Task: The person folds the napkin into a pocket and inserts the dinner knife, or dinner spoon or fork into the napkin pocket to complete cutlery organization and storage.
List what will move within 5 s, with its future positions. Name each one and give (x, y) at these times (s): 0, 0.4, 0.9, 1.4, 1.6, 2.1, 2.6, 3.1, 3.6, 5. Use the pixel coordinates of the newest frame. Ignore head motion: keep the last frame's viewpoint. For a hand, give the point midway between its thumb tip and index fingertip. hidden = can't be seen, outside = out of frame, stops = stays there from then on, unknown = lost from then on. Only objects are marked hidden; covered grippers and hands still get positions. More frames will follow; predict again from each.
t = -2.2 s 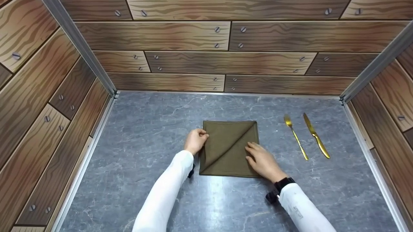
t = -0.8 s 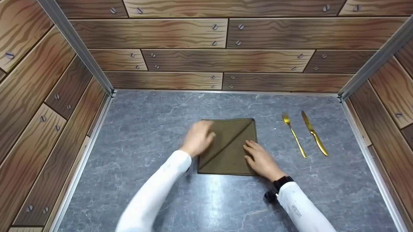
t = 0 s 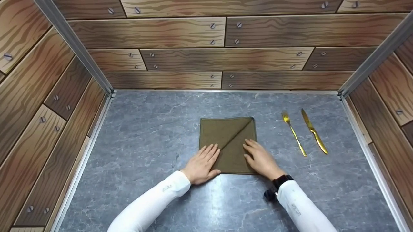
right hand: (249, 152) (249, 151) (230, 150) (238, 143) (243, 138) (248, 131) (249, 129) stops

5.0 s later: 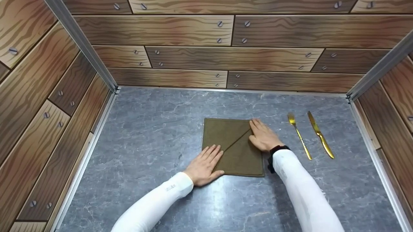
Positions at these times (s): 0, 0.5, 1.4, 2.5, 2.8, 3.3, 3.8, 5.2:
olive green cloth napkin: (232, 147) (232, 147) (232, 147) (232, 147) (232, 147) (232, 147) (232, 147) (242, 152)
right hand: (256, 131) (255, 131) (255, 131) (255, 130) (255, 130) (255, 129) (255, 152) (224, 132)

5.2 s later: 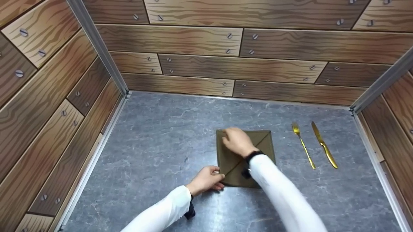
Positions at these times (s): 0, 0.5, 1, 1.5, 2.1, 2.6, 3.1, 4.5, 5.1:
olive green cloth napkin: (247, 158) (250, 158) (251, 159) (252, 160) (211, 138) (203, 151) (214, 154) (224, 155) (223, 155)
left hand: (229, 175) (233, 178) (234, 180) (232, 181) (211, 154) (228, 175) (243, 184) (222, 143) (218, 137)
right hand: (230, 138) (222, 140) (222, 137) (228, 140) (218, 109) (238, 130) (251, 135) (248, 174) (244, 194)

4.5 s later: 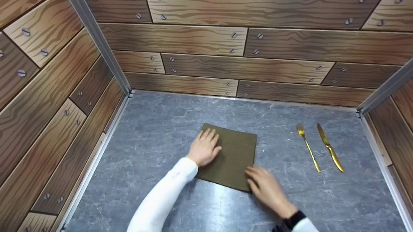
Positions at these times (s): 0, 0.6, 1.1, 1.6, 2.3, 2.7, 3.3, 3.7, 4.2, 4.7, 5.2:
left hand: (225, 144) (221, 138) stops
right hand: (251, 177) (247, 197) (245, 197) (245, 194) (247, 195) (247, 194) (247, 195) (246, 193) (244, 192) (255, 186) (264, 167)

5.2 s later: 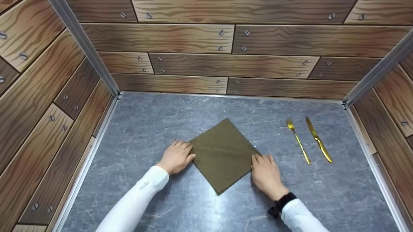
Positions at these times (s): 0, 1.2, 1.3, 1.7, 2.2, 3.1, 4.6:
olive green cloth napkin: (224, 155) (230, 151) (230, 151) (229, 152) (230, 150) (231, 145) (231, 141)
left hand: (200, 152) (212, 178) (212, 179) (213, 176) (209, 170) (210, 157) (211, 146)
right hand: (257, 162) (253, 136) (252, 137) (253, 163) (257, 177) (257, 172) (264, 156)

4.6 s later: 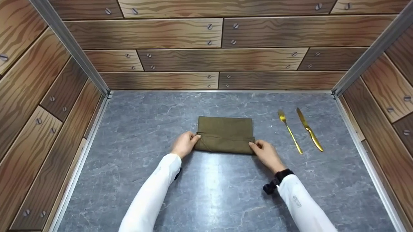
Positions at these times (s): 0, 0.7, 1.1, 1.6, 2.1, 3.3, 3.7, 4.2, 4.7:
right hand: (257, 149) (257, 142) (256, 141) (255, 140) (256, 140) (256, 142) (254, 139) (227, 147) (237, 146)

